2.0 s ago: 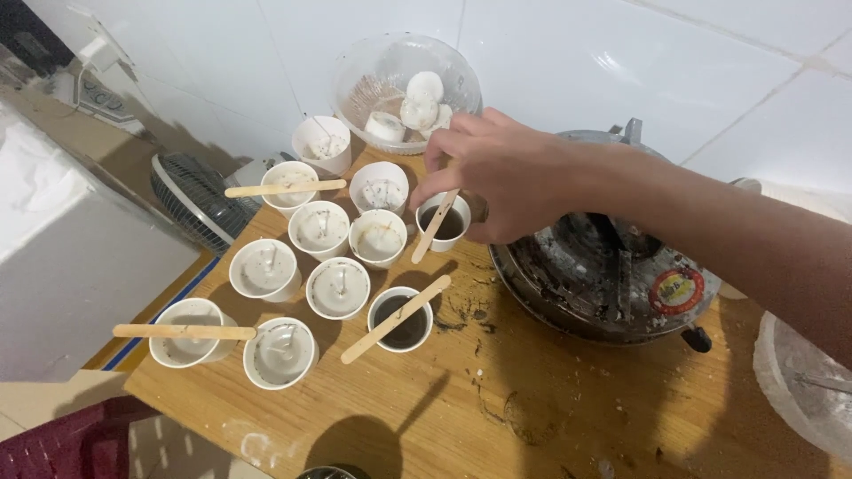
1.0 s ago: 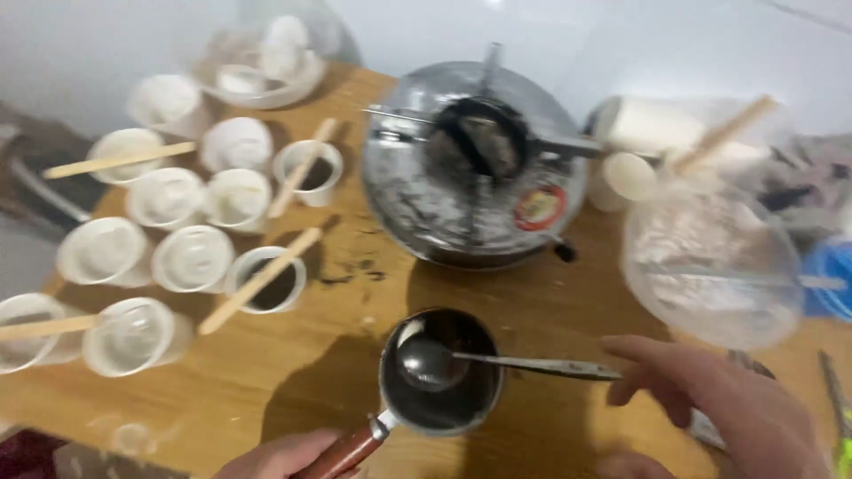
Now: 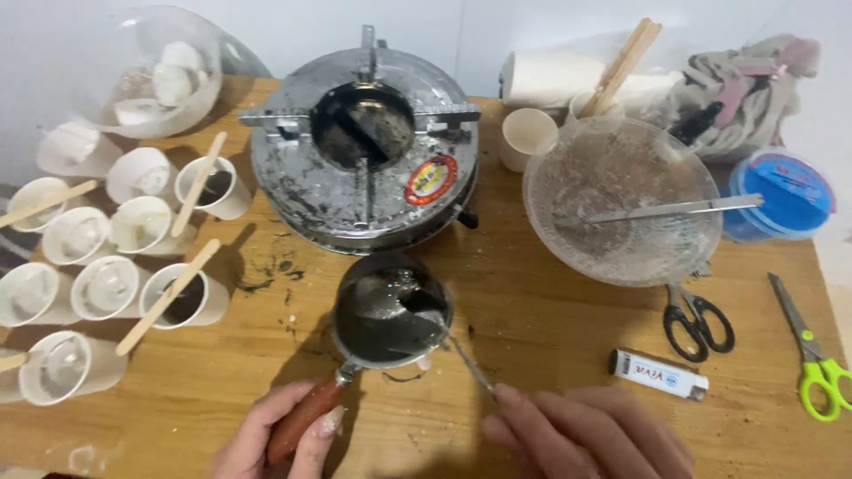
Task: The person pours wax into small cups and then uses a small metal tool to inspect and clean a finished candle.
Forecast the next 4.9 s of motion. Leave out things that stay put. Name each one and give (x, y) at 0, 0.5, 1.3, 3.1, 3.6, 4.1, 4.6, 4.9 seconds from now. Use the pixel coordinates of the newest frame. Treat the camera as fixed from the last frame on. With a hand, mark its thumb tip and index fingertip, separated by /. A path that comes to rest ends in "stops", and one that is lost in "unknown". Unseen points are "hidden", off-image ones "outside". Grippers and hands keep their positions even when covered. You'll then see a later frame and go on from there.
small metal saucepan with wooden handle: (389, 313) (430, 331) (448, 287) (322, 134) (296, 101) (327, 82) (352, 116) (355, 126)
metal spoon: (455, 346) (458, 361) (473, 327) (571, 324) (472, 215) (568, 146) (435, 94) (381, 99)
left hand: (335, 413)/(313, 387) (371, 420)/(366, 400) (368, 382)/(349, 349) (230, 195)/(278, 246) (222, 193)/(264, 259) (280, 134)/(282, 201) (312, 156)/(321, 195) (349, 192)/(297, 154)
right hand: (486, 401)/(502, 384) (514, 392)/(513, 392) (520, 369)/(517, 358) (622, 299)/(614, 307) (521, 247)/(526, 244) (639, 197)/(617, 224) (471, 82)/(525, 147) (407, 68)/(468, 108)

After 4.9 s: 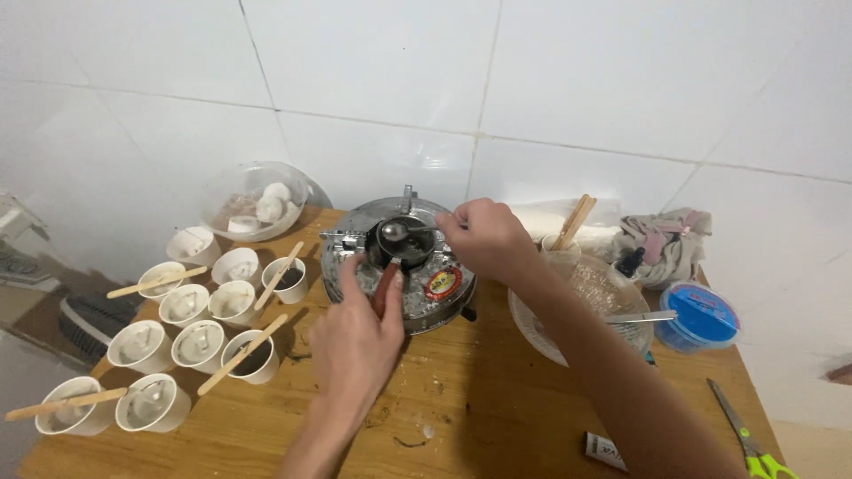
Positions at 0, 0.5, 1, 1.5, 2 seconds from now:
metal spoon: (419, 230) (437, 240) stops
left hand: (397, 283)/(365, 258) (417, 296)/(356, 265) (409, 307)/(342, 281) (383, 335)/(317, 292) (531, 347)/(558, 334)
right hand: (437, 215)/(472, 239) (512, 219)/(525, 229) (771, 464)/(768, 436) unknown

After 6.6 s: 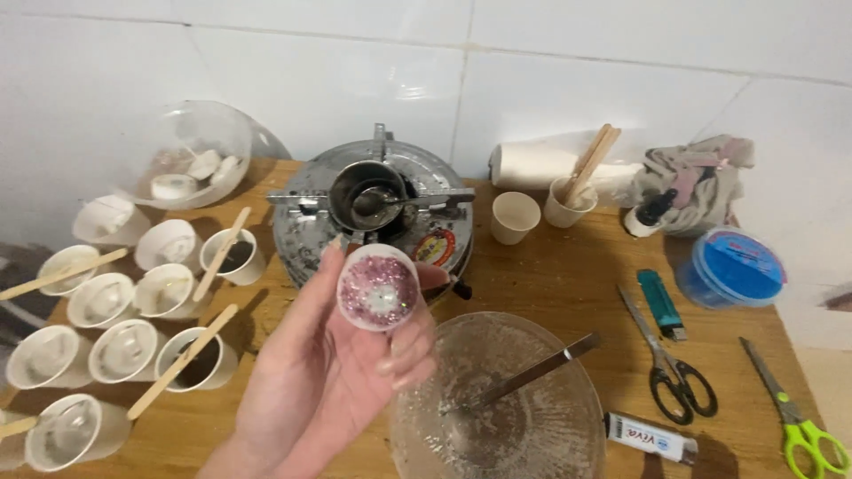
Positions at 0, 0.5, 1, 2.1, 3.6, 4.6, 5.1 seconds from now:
small white candle with pink glitter: (378, 287) (423, 305) (498, 312) (462, 352) (491, 383) (492, 396) (479, 379)
left hand: (334, 251)/(440, 278) (420, 324)/(457, 289) (518, 360)/(516, 288) (455, 354)/(468, 326) (459, 386)/(480, 355) (456, 392)/(482, 362) (447, 380)/(475, 355)

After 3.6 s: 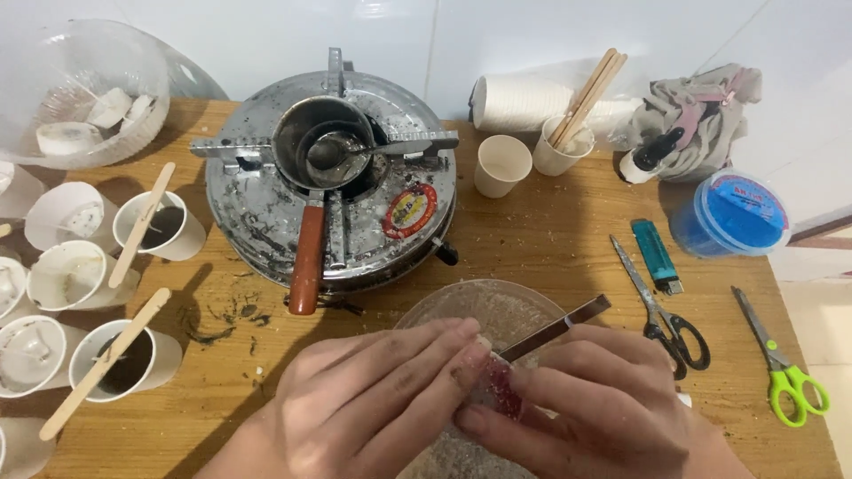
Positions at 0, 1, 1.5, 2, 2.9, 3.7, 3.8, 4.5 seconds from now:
thin metal blade: (549, 333) (549, 333) (549, 333) (549, 333) (496, 381) (646, 384) (616, 364) (591, 306)
small white candle with pink glitter: (493, 386) (493, 399) (482, 391) (488, 393) (446, 312) (468, 338) (474, 342) (517, 336)
left hand: (456, 404)/(479, 355) (453, 414)/(482, 364) (440, 398)/(473, 355) (448, 398)/(476, 357) (474, 344)/(471, 310) (471, 349)/(468, 325) (467, 357)/(479, 323) (536, 369)/(547, 330)
right hand: (455, 402)/(521, 386) (477, 401)/(522, 409) (505, 415)/(550, 405) (489, 398)/(510, 403) (497, 360)/(521, 365) (662, 391)/(647, 379) (617, 375)/(598, 353) (535, 335)/(573, 339)

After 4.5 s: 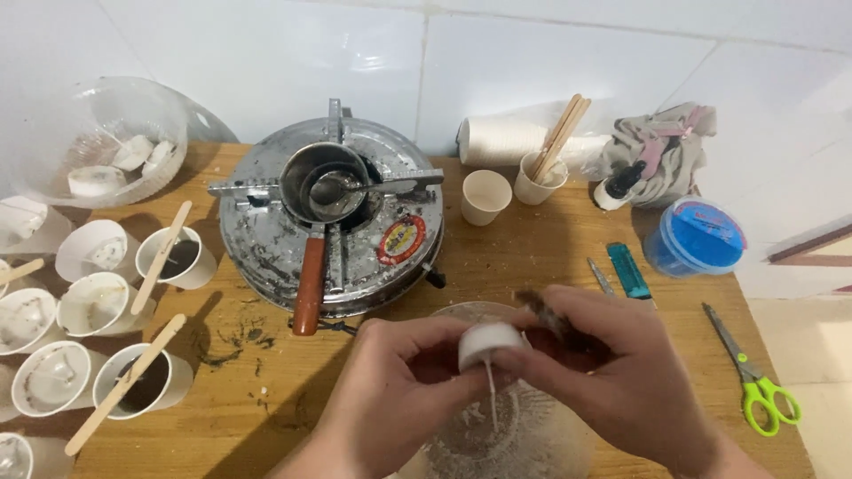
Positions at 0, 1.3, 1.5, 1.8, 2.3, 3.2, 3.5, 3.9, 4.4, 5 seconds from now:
thin metal blade: (554, 319) (571, 290) (556, 319) (536, 364) (530, 358) (529, 368) (527, 367) (521, 370) (515, 371) (513, 370)
small white candle with pink glitter: (489, 346) (485, 325) (491, 341) (487, 335) (487, 342) (491, 348) (490, 352) stops
left hand: (503, 373)/(514, 341) (491, 353)/(508, 296) (504, 385)/(507, 311) (497, 381)/(495, 288) (486, 378)/(500, 310) (488, 376)/(491, 303) (488, 373)/(494, 311) (487, 367)/(488, 320) (488, 374)/(483, 317) (486, 376)/(483, 316)
right hand: (503, 345)/(537, 348) (583, 310)/(538, 291) (561, 337)/(520, 291) (524, 383)/(508, 300) (513, 379)/(495, 304) (513, 391)/(502, 311) (516, 389)/(497, 318) (511, 388)/(492, 321) stops

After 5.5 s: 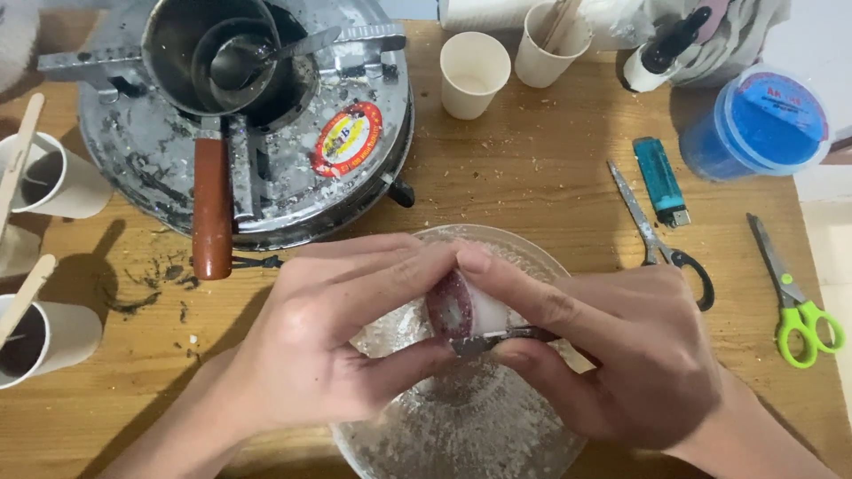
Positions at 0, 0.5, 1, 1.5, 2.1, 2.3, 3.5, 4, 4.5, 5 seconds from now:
thin metal blade: (506, 337) (505, 334) (506, 332) (511, 325) (538, 373) (571, 382) (590, 267) (556, 335) (531, 356) (530, 348)
small white candle with pink glitter: (465, 306) (464, 304) (464, 305) (470, 322) (476, 330) (484, 346) (474, 274) (491, 307) (498, 320) (485, 315)
left hand: (461, 341)/(463, 250) (460, 340)/(466, 248) (467, 343)/(465, 251) (489, 356)/(476, 269) (472, 376)/(504, 289) (487, 412)/(513, 293) (485, 332)/(490, 222) (499, 357)/(508, 252) (506, 359)/(496, 271) (496, 349)/(485, 275)
right hand: (503, 344)/(479, 261) (505, 339)/(480, 262) (510, 335)/(483, 263) (529, 338)/(491, 274) (520, 402)/(498, 272) (586, 404)/(552, 234) (602, 295)/(566, 232) (532, 371)/(526, 261) (512, 366)/(507, 264) (511, 358)/(500, 262)

